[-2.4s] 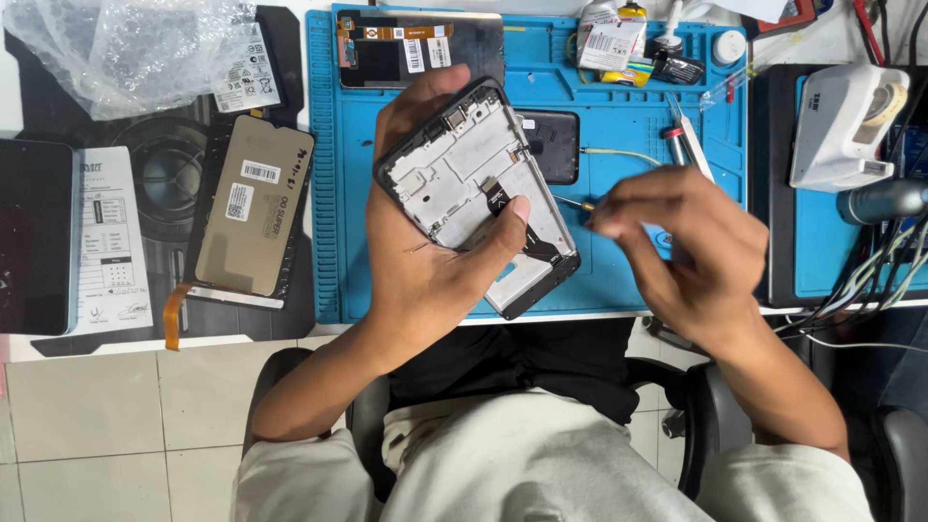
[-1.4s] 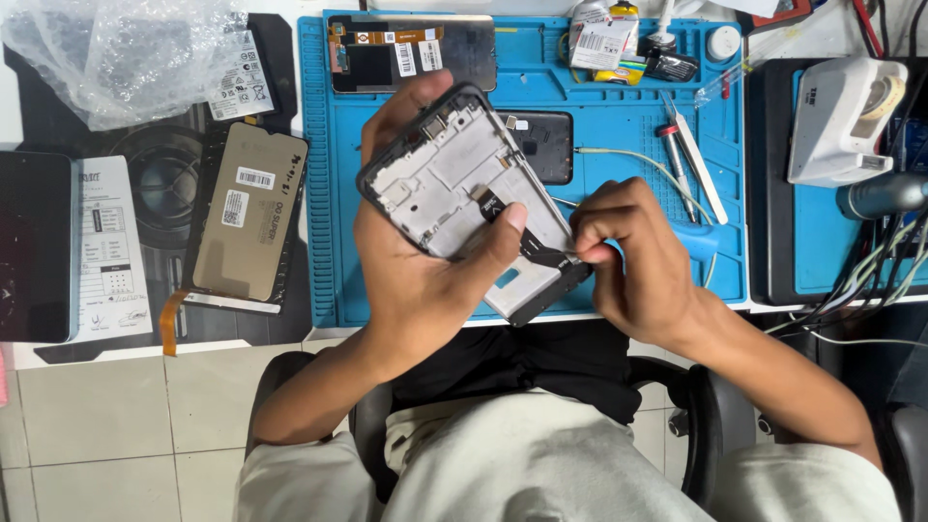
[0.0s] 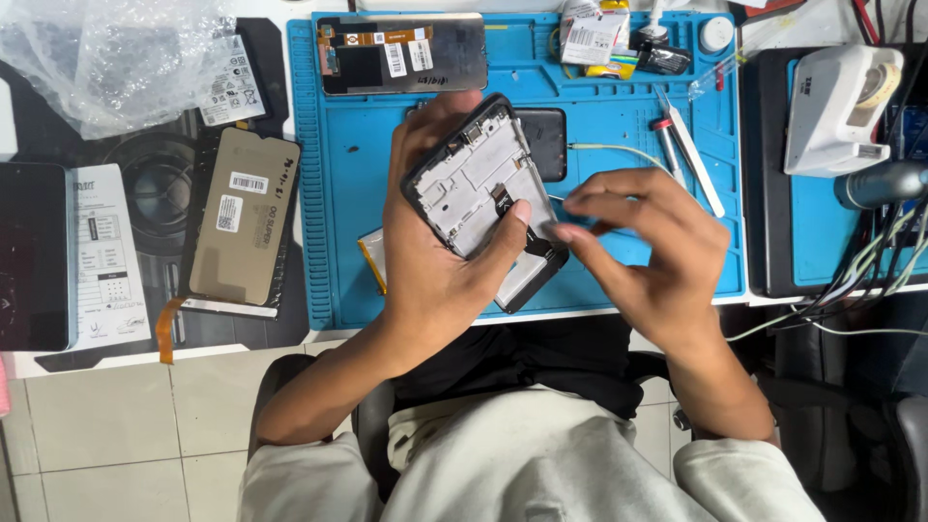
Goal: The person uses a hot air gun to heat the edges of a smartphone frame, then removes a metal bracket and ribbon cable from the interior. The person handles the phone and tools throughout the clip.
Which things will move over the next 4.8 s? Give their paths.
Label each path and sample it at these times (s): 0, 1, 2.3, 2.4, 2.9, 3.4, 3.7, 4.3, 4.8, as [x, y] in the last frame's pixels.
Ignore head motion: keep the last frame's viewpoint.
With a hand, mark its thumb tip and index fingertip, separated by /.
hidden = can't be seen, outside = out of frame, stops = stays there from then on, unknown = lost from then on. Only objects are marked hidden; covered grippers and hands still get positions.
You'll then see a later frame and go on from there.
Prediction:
black and silver smartphone frame: [484, 200] [465, 202] [487, 207] [487, 202] [476, 200] [481, 204] [480, 204] [486, 207] [481, 200]
left hand: [519, 206]/[481, 133] [504, 205]/[459, 134] [528, 243]/[460, 166] [525, 240]/[452, 160] [520, 242]/[444, 169] [526, 243]/[456, 172] stops
right hand: [559, 226]/[578, 201] [696, 158]/[663, 187] [556, 266]/[565, 233] [556, 271]/[568, 233] [559, 273]/[566, 230] [565, 273]/[571, 231] [567, 272]/[571, 234] [573, 276]/[576, 233] [563, 264]/[574, 225]

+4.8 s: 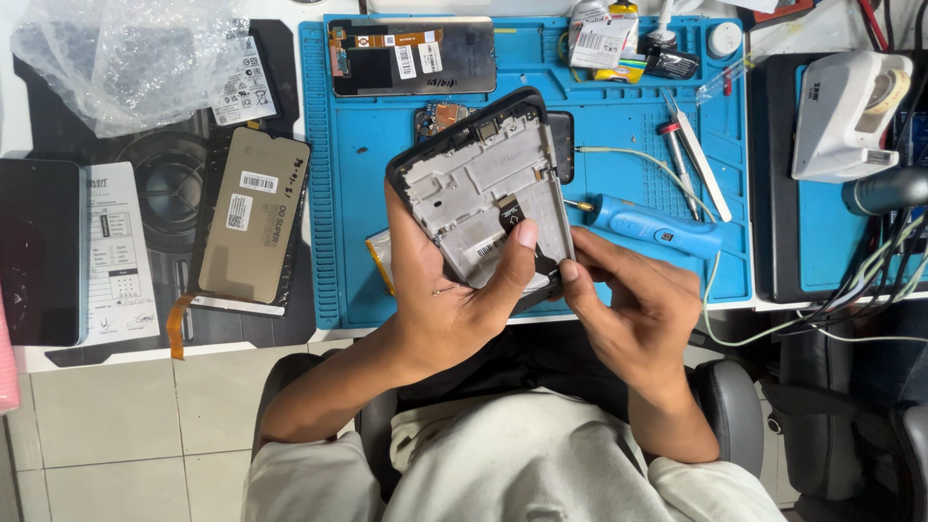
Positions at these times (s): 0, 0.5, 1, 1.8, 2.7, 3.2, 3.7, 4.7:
black and silver smartphone frame: [486, 200] [477, 199] [474, 201] [474, 200] [497, 222] [478, 223] [493, 240] [526, 203]
left hand: [531, 240]/[463, 174] [524, 239]/[454, 175] [524, 244]/[451, 182] [524, 243]/[449, 177] [518, 231]/[473, 168] [462, 203]/[463, 174] [477, 221]/[479, 179] [515, 202]/[507, 170]
right hand: [567, 265]/[578, 226] [572, 258]/[567, 228] [560, 259]/[558, 248] [562, 264]/[557, 230] [575, 255]/[592, 241] [544, 252]/[546, 239] [595, 253]/[645, 191] [563, 210]/[567, 189]

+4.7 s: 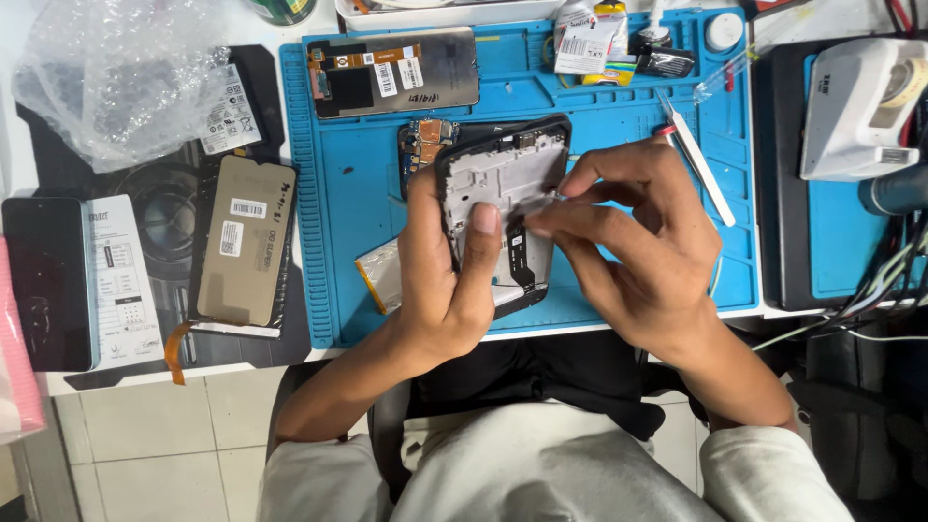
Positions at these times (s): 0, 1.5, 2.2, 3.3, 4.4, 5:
black and silver smartphone frame: [502, 215] [443, 190] [446, 237] [518, 178] [651, 194] [590, 150]
left hand: [488, 215]/[482, 181] [484, 224]/[415, 130] [491, 271]/[416, 156] [484, 277]/[312, 167] outside outside
right hand: [540, 221]/[537, 203] [572, 281]/[604, 238] [490, 238]/[550, 103] [574, 247]/[578, 186] [712, 286]/[717, 204] [681, 222]/[657, 143]

